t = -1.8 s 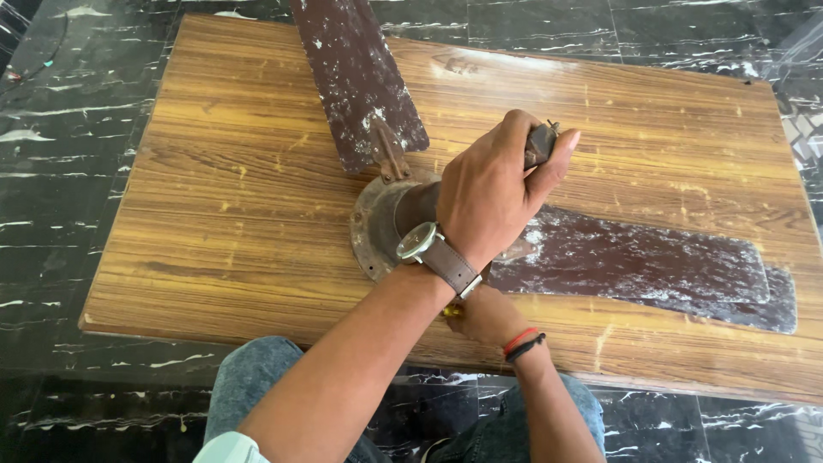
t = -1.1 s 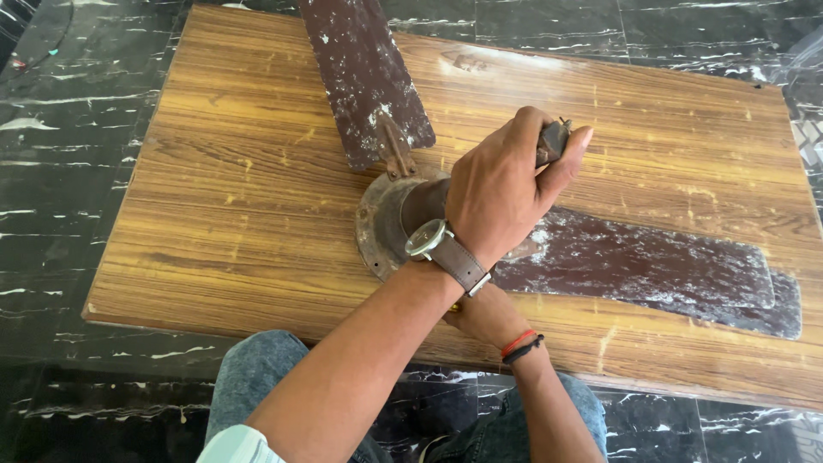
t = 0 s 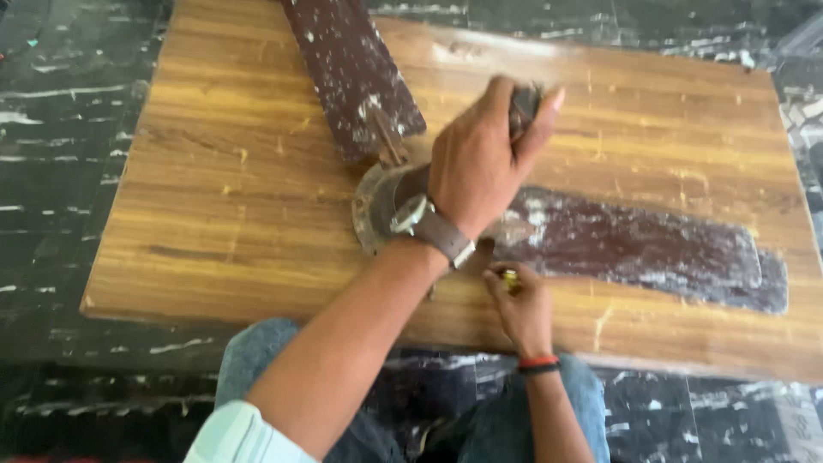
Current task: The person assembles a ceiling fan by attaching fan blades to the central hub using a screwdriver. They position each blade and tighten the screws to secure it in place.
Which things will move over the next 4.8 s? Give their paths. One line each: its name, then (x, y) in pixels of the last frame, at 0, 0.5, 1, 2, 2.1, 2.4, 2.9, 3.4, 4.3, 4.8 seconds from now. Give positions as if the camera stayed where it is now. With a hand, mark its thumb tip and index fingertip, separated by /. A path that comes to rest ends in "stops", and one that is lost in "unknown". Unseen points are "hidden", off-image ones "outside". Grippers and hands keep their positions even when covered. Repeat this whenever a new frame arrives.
yellow screwdriver: (509, 277) (476, 298) (478, 314) (447, 341) (446, 361) (445, 360) (447, 356) (460, 341) (467, 341) (472, 337)
left hand: (556, 106)/(524, 108) (485, 145)/(453, 94) (383, 337)/(380, 328) (405, 347)/(401, 322) (406, 346)/(406, 328) (404, 351)/(407, 338) (397, 351)/(405, 336) (382, 322)/(389, 310) (387, 330)/(394, 317) (391, 331)/(398, 319)
right hand: (488, 274)/(492, 268) (463, 298)/(465, 291) (459, 309)/(466, 308) (424, 330)/(426, 325) (424, 341)/(421, 337) (425, 336)/(422, 343) (422, 339)/(420, 326) (444, 318)/(439, 311) (456, 311)/(449, 301) (462, 309)/(462, 292)

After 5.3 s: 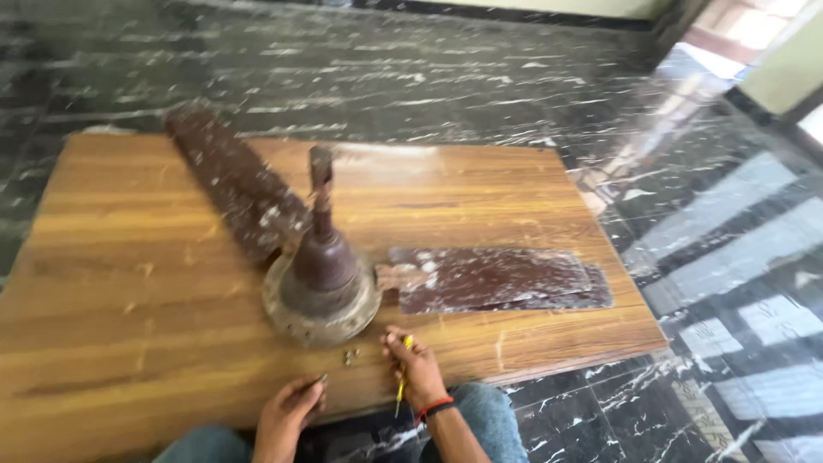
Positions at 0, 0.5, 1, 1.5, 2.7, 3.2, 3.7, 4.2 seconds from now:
yellow screwdriver: (404, 368) (397, 379) (396, 380) (384, 391) (371, 398) (361, 388) (358, 388) (354, 386)
small metal screw: (323, 378) (334, 374) (329, 376) (330, 385) (337, 387) (335, 389) (336, 386) hidden
left hand: (316, 390)/(321, 381) (323, 378)/(329, 374) (325, 388)/(327, 378) (324, 395)/(328, 384) (333, 393)/(336, 385) (331, 394)/(334, 382) (329, 391)/(334, 379) (320, 385)/(327, 383)
right hand: (393, 340)/(389, 330) (381, 351)/(376, 348) (379, 355)/(373, 346) (363, 367)/(356, 360) (342, 391)/(339, 382) (336, 396)/(334, 389) (336, 397)/(333, 392) (335, 390)/(332, 374)

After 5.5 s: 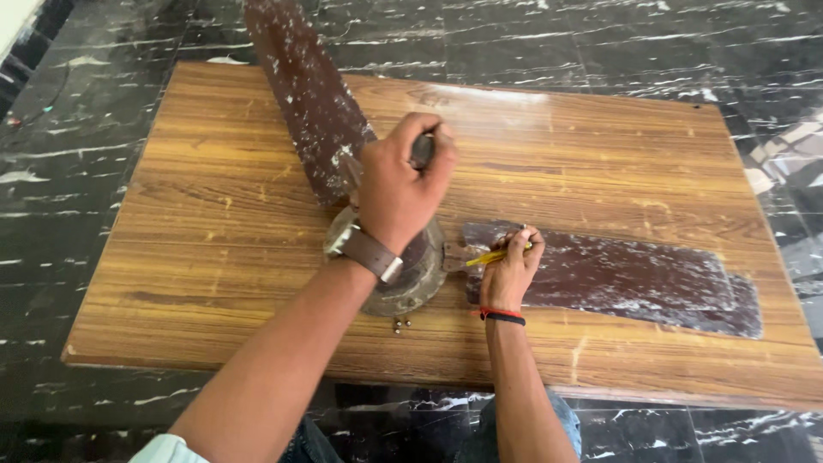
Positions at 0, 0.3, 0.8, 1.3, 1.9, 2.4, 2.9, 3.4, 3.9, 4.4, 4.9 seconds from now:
yellow screwdriver: (490, 257) (483, 259) (486, 259) (488, 257) (498, 269) (511, 314) (500, 346) stops
left hand: (447, 130)/(445, 129) (462, 129)/(457, 130) (497, 145)/(488, 143) (513, 156)/(500, 148) (484, 146)/(475, 144) (462, 137)/(458, 138) (466, 145)/(462, 145) (467, 142)/(467, 142) (484, 148)/(480, 146) (488, 152)/(484, 150) (496, 154)/(489, 151)
right hand: (525, 231)/(522, 229) (510, 233)/(509, 232) (519, 236)/(518, 235) (505, 239)/(503, 236) (496, 235)/(490, 235) (530, 277)/(523, 284) (524, 294)/(521, 308) stops

